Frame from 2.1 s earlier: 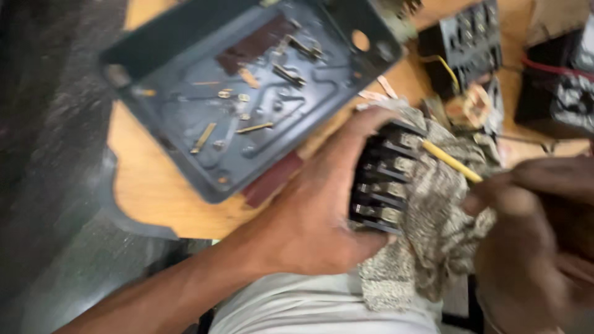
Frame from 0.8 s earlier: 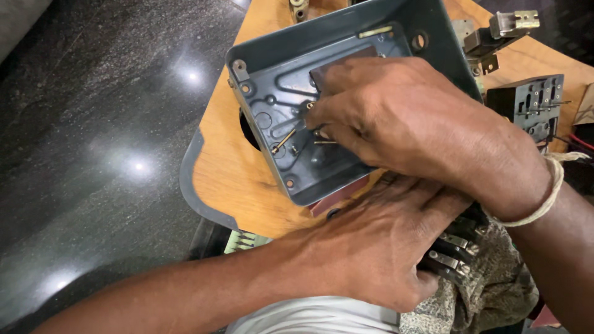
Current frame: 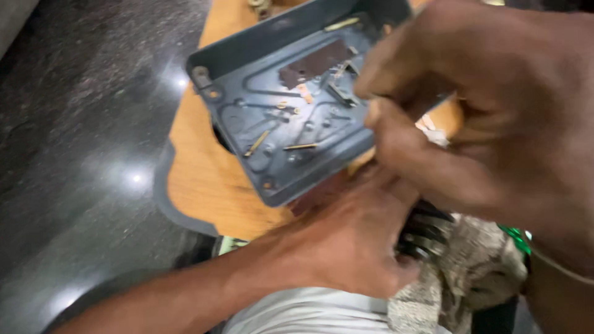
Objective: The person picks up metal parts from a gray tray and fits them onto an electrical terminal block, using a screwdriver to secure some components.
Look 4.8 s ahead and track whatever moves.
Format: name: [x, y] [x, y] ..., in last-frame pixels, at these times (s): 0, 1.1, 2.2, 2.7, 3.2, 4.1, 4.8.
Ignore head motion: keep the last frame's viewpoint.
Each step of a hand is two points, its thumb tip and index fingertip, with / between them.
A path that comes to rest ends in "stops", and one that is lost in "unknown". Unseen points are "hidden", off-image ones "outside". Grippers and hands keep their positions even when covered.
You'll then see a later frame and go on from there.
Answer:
black electrical terminal block: [425, 232] [450, 183] [444, 182] [447, 182] [448, 190] [438, 192] [439, 196]
left hand: [412, 269]/[434, 169] [490, 228]/[462, 167] [484, 225]/[452, 155] [465, 220]/[452, 161] [489, 233]/[462, 171] [486, 240]/[446, 162] [493, 240]/[441, 165]
right hand: [382, 104]/[390, 93] [452, 213]/[459, 201] [471, 207]/[478, 199] [442, 220]/[453, 208] [442, 220]/[456, 211] [433, 219]/[444, 208] [430, 224]/[445, 212]

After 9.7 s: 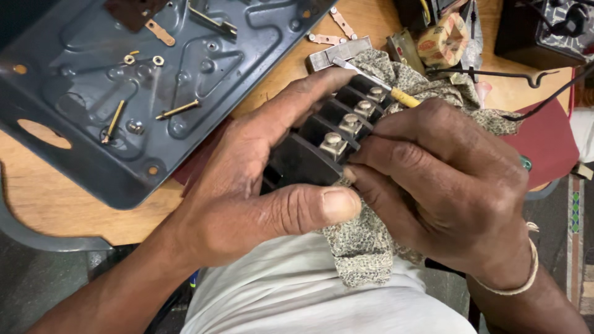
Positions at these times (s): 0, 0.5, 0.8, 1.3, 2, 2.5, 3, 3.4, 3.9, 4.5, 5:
left hand: [375, 203]/[355, 83] [375, 200]/[354, 80] [374, 205]/[355, 82] [373, 203]/[354, 79] [373, 207]/[359, 84] [376, 212]/[356, 80] [374, 211]/[353, 82] [373, 208]/[354, 83] [370, 211]/[356, 81] [356, 222]/[352, 76] [328, 230]/[363, 51]
right hand: [348, 168]/[364, 142] [355, 160]/[367, 146] [352, 167]/[364, 144] [351, 168]/[363, 145] [349, 165]/[368, 146] [347, 168]/[370, 149] [342, 166]/[368, 151] [346, 169]/[366, 150] [347, 168]/[366, 152] [343, 166]/[372, 163] [439, 121]/[441, 108]

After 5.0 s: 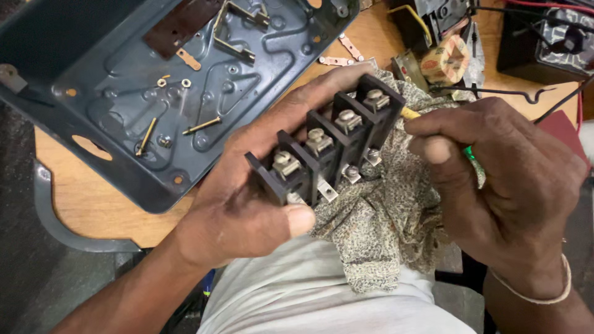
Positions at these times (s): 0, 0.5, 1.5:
black electrical terminal block: [325, 147] [326, 160] [367, 187]
left hand: [321, 220]/[353, 76] [300, 239]/[353, 89] [348, 250]/[373, 161]
right hand: [424, 134]/[426, 123] [410, 138]/[420, 125] [240, 109]/[210, 87]

